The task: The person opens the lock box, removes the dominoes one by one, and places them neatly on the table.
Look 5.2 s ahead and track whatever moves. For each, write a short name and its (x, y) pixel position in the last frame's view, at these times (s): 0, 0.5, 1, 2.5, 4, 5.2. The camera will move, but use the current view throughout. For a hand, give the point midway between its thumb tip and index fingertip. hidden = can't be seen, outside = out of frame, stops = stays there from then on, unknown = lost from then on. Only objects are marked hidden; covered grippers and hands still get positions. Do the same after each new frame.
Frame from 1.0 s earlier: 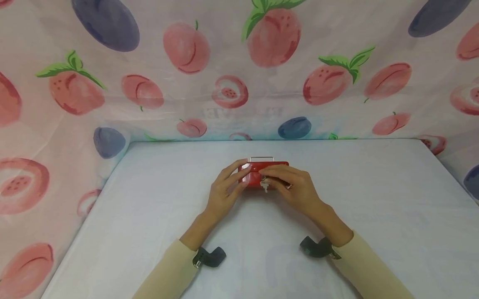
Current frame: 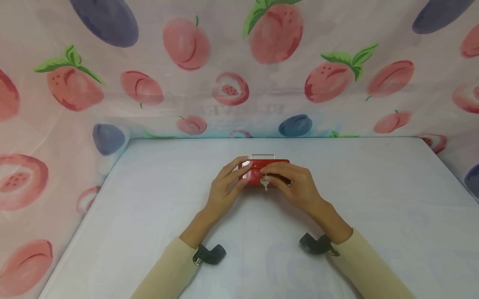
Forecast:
right hand: (266, 177) (265, 176) (265, 179) (266, 176) (277, 164) (282, 174)

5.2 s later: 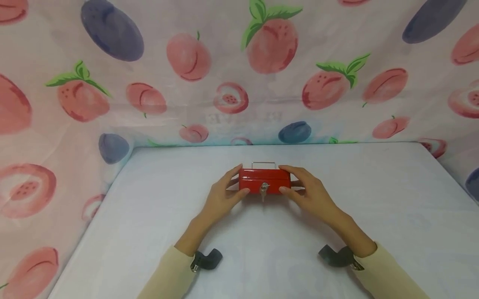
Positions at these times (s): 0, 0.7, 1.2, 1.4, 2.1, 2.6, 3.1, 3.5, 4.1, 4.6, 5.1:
small silver keys on a ring: (264, 190) (264, 195) (264, 200) (264, 201) (264, 208) stops
right hand: (281, 179) (280, 182) (278, 188) (278, 188) (277, 191) (278, 192) (283, 185) stops

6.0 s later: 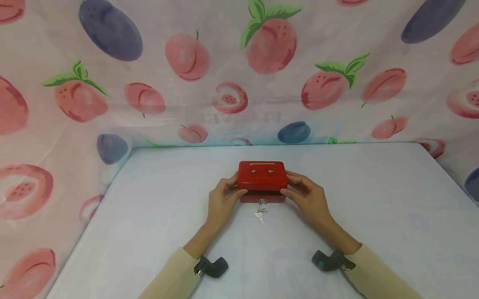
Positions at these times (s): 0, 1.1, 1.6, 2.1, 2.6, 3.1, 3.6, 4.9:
left hand: (244, 185) (242, 178) (242, 175) (240, 166) (241, 164) (244, 160) (244, 160) (245, 173)
right hand: (285, 184) (291, 176) (290, 174) (289, 168) (287, 162) (284, 161) (283, 160) (280, 171)

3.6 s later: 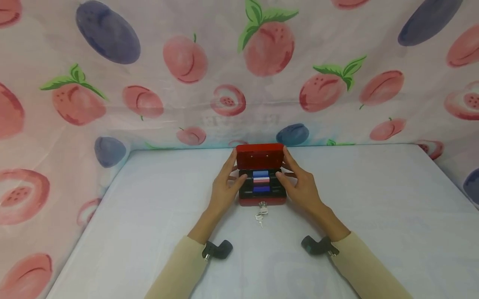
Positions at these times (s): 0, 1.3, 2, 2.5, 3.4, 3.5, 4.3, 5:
left hand: (242, 163) (244, 176) stops
right hand: (282, 162) (279, 173) (278, 173) (278, 171) (263, 172) stops

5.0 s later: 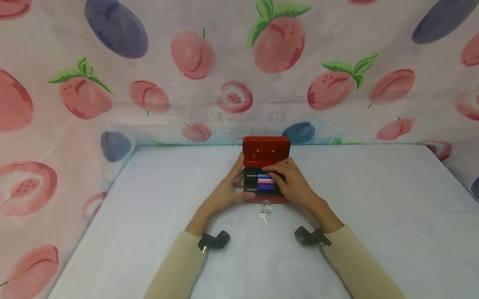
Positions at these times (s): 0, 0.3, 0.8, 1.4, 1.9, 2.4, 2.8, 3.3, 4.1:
light blue domino: (264, 175) (264, 175) (264, 175) (265, 175) (265, 173) (271, 167) (277, 164) (288, 162) (299, 163)
right hand: (268, 173) (268, 172) (267, 175) (268, 175) (269, 171) (276, 166) (281, 163) (292, 160) (304, 160)

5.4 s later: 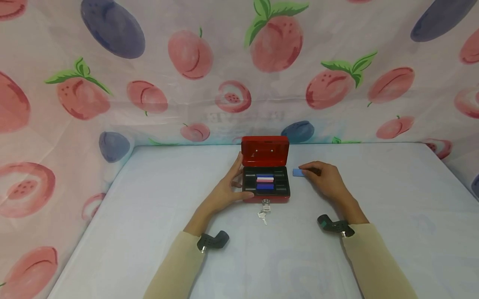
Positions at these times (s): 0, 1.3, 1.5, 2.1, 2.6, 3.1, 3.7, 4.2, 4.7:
right hand: (303, 169) (304, 170) (304, 170) (303, 170) (303, 169) (305, 165) (302, 160) (292, 161) (278, 167)

